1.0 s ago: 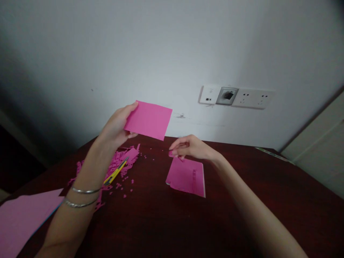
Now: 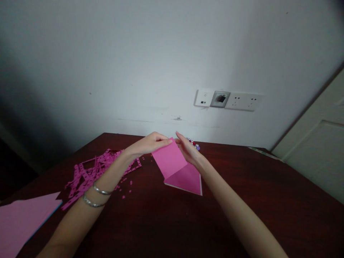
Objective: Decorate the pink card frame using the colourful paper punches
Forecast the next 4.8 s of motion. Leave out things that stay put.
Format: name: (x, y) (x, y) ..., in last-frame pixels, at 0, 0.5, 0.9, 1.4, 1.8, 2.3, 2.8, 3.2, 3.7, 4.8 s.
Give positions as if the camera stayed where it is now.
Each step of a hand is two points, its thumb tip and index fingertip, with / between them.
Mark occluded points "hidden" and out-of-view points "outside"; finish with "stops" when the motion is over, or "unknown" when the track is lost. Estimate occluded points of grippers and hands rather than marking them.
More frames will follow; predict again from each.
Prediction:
small pink paper sheet: (170, 158) (189, 171) (192, 176) (200, 182) (202, 183) (202, 185) (204, 187) (204, 187) (197, 178) (202, 187)
left hand: (174, 142)/(167, 152) (181, 151)/(180, 156) (187, 163)/(185, 166) (189, 169)/(186, 172) (189, 169)/(186, 172) (189, 171)/(187, 173) (189, 173)/(187, 175) (188, 172)/(186, 174) (189, 173)/(187, 173) (190, 174)/(187, 177)
right hand: (174, 134)/(166, 145) (188, 163)/(187, 162) (190, 170)/(186, 168) (189, 173)/(189, 175) (189, 173)/(189, 174) (189, 173)/(189, 176) (190, 178)/(190, 178) (190, 176)/(189, 177) (190, 173)/(191, 173) (192, 181)/(188, 178)

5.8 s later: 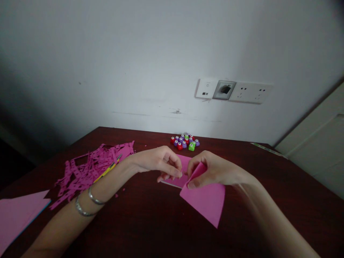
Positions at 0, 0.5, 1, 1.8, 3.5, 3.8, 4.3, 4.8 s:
small pink paper sheet: (204, 194) (196, 179) (187, 171) (186, 173) (188, 170) (190, 158) (190, 165) (191, 169)
large pink card: (181, 174) (181, 174) (181, 174) (182, 179) (187, 174) (192, 160) (191, 166) (190, 163)
left hand: (182, 180)/(179, 180) (142, 146)/(134, 149) unknown
right hand: (191, 190)/(188, 183) (189, 165)/(192, 168) (190, 163)/(192, 159) (191, 176)/(199, 165) unknown

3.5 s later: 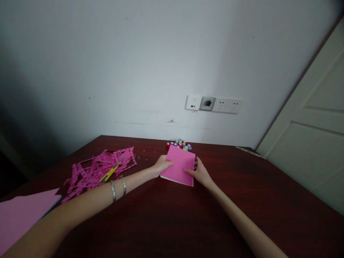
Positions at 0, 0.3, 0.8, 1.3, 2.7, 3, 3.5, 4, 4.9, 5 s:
small pink paper sheet: (181, 167) (181, 156) (182, 162) (183, 166) (182, 174) (182, 174) (182, 174) (180, 174) stops
large pink card: (178, 166) (182, 154) (181, 160) (182, 159) (179, 174) stops
left hand: (173, 165)/(176, 162) (175, 155)/(174, 151) (172, 160)/(171, 155) (175, 162)/(173, 155) unknown

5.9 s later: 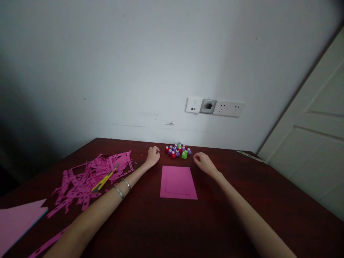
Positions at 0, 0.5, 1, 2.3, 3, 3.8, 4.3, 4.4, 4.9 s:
red paper punch: (167, 150) (167, 150) (167, 150) (167, 149) (173, 156) (181, 164) (187, 164) (191, 164) (194, 167)
left hand: (157, 154)/(159, 152) (159, 156)/(161, 150) (159, 156)/(161, 152) (165, 151)/(166, 148) (171, 160)/(173, 154) (180, 169)/(180, 164) (179, 168)/(178, 164) (176, 171)/(175, 168) (173, 179)/(172, 174)
right hand: (195, 159)/(193, 160) (201, 163)/(199, 159) (201, 163)/(199, 159) (201, 162)/(199, 159) (201, 162)/(199, 159) (185, 169)/(184, 166) (189, 168)/(188, 165) (193, 168)/(192, 167) (196, 171)/(195, 169)

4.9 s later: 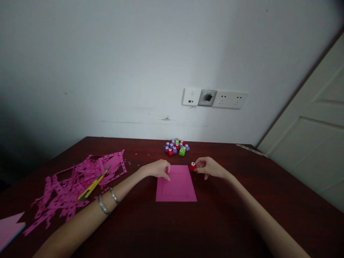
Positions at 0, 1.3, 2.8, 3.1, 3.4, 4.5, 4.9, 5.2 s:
small pink paper sheet: (175, 184) (177, 175) (177, 175) (177, 175) (177, 176) (178, 176) (178, 180) (178, 182)
red paper punch: (193, 166) (190, 164) (189, 165) (189, 166) (188, 167) (187, 170) stops
left hand: (170, 181)/(168, 175) (172, 167)/(173, 170) (172, 168)/(172, 170) (172, 168)/(173, 170) (171, 167)/(173, 169) (173, 168)/(174, 170) (173, 171)/(174, 172) (177, 174)/(175, 171)
right hand: (195, 171)/(194, 168) (190, 167)/(191, 167) (190, 170)/(190, 168) (190, 170)/(190, 168) (190, 171)/(190, 168) (189, 174)/(187, 171) stops

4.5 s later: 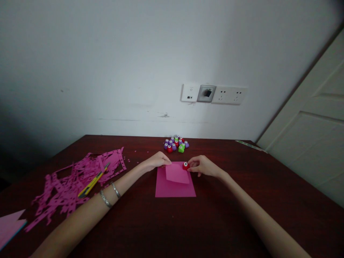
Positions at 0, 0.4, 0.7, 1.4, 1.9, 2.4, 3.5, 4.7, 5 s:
left hand: (172, 165)/(173, 167) (172, 167)/(173, 168) (176, 171)/(174, 168) (175, 170)/(175, 169) (174, 156)/(173, 161) (185, 157)/(178, 165) (188, 168)/(180, 170) (182, 179)/(177, 170) (181, 179)/(177, 171)
right hand: (188, 170)/(186, 168) (187, 172)/(185, 170) (187, 172)/(185, 170) (187, 173)/(185, 168) (187, 160)/(192, 165) (182, 164)/(191, 170) (181, 166)/(192, 172) (185, 164)/(189, 167) (186, 171)/(186, 166)

